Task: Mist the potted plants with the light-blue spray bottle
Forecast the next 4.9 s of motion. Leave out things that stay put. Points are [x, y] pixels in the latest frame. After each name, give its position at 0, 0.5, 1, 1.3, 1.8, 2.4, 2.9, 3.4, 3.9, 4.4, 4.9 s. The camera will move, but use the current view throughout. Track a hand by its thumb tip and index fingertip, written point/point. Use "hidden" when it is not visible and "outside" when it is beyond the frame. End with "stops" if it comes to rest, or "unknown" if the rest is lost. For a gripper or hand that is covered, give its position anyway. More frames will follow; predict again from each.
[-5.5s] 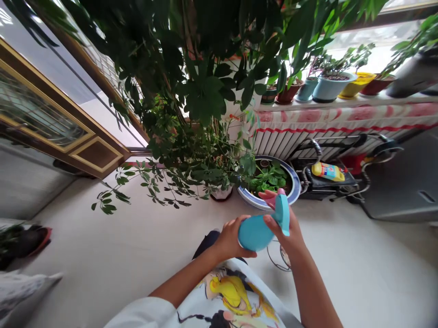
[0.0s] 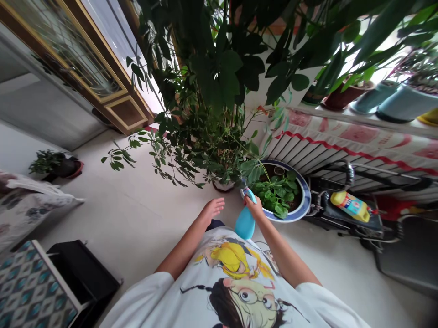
light-blue spray bottle: [246, 218] [235, 212] [236, 211] [235, 201] [232, 209] [282, 196] [275, 188] [294, 161] [290, 164] [292, 160] [279, 170]
left hand: [220, 199]/[225, 200] [218, 200]/[224, 200] [212, 201]/[218, 201] [209, 201]/[215, 201] [210, 199]/[206, 196] [212, 198]/[206, 196] [209, 201]/[211, 201] [208, 200]/[209, 200] [208, 197]/[212, 199] [207, 197]/[210, 199] [206, 202]/[210, 203]
right hand: [244, 198]/[244, 202] [227, 193]/[226, 195] [230, 192]/[230, 195] [231, 183]/[231, 184] [222, 199]/[220, 196] [283, 172]/[280, 170] [275, 163]/[274, 163] [305, 130]/[302, 137] [296, 138]/[296, 140] [297, 132]/[295, 134] [282, 145]/[282, 147]

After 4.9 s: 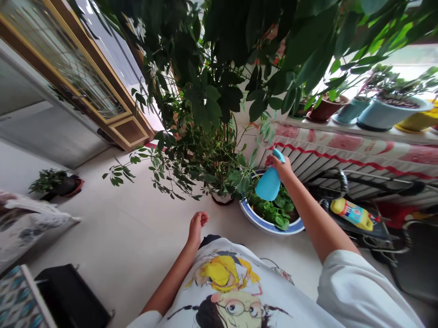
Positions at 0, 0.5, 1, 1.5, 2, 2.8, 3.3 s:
light-blue spray bottle: [270, 179] [299, 193] [301, 221] [315, 201] [317, 166] [402, 144] [399, 145]
left hand: [202, 214]/[206, 215] [213, 210]/[215, 214] [288, 256]/[276, 205] [303, 226]/[297, 197] [307, 194]/[296, 167] [377, 174]/[353, 146] [384, 168]/[363, 138]
right hand: [270, 156]/[270, 158] [304, 165]/[300, 157] [306, 203]/[304, 189] [326, 182]/[333, 160] [322, 146]/[326, 124] [431, 111]/[418, 108] unknown

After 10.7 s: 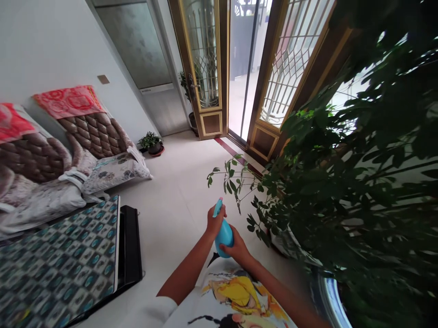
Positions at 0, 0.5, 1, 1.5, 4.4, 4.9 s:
light-blue spray bottle: [223, 232] [217, 217] [222, 232] [234, 251] [337, 257] [339, 242]
left hand: [225, 204]/[227, 208] [219, 190]/[220, 193] [229, 206]/[229, 212] [246, 240]/[244, 241] [381, 246]/[368, 245] [377, 222]/[368, 229]
right hand: [221, 245]/[226, 224] [218, 231]/[223, 210] [231, 232]/[225, 236] [256, 271]/[257, 270] [276, 269]/[276, 268] [279, 273]/[279, 272]

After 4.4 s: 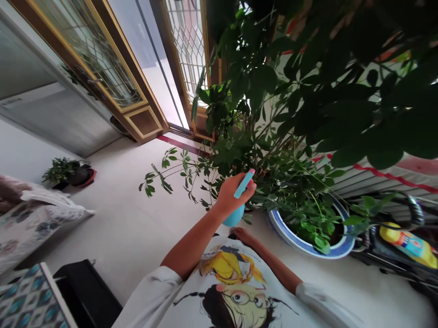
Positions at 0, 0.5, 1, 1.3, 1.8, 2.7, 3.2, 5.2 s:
light-blue spray bottle: [235, 207] [239, 194] [229, 245] [229, 251] [298, 295] [423, 323] outside [410, 270]
left hand: [254, 185]/[250, 188] [254, 168]/[251, 175] [244, 237]/[251, 218] [257, 258]/[258, 238] [316, 261]/[323, 256] [437, 268]/[417, 270] outside/[417, 264] [432, 290]/[391, 262]
right hand: [231, 231]/[233, 230] [235, 232]/[236, 231] [241, 229]/[238, 230] [223, 272]/[226, 248] [302, 296]/[304, 285] [428, 325]/[423, 307] outside unknown

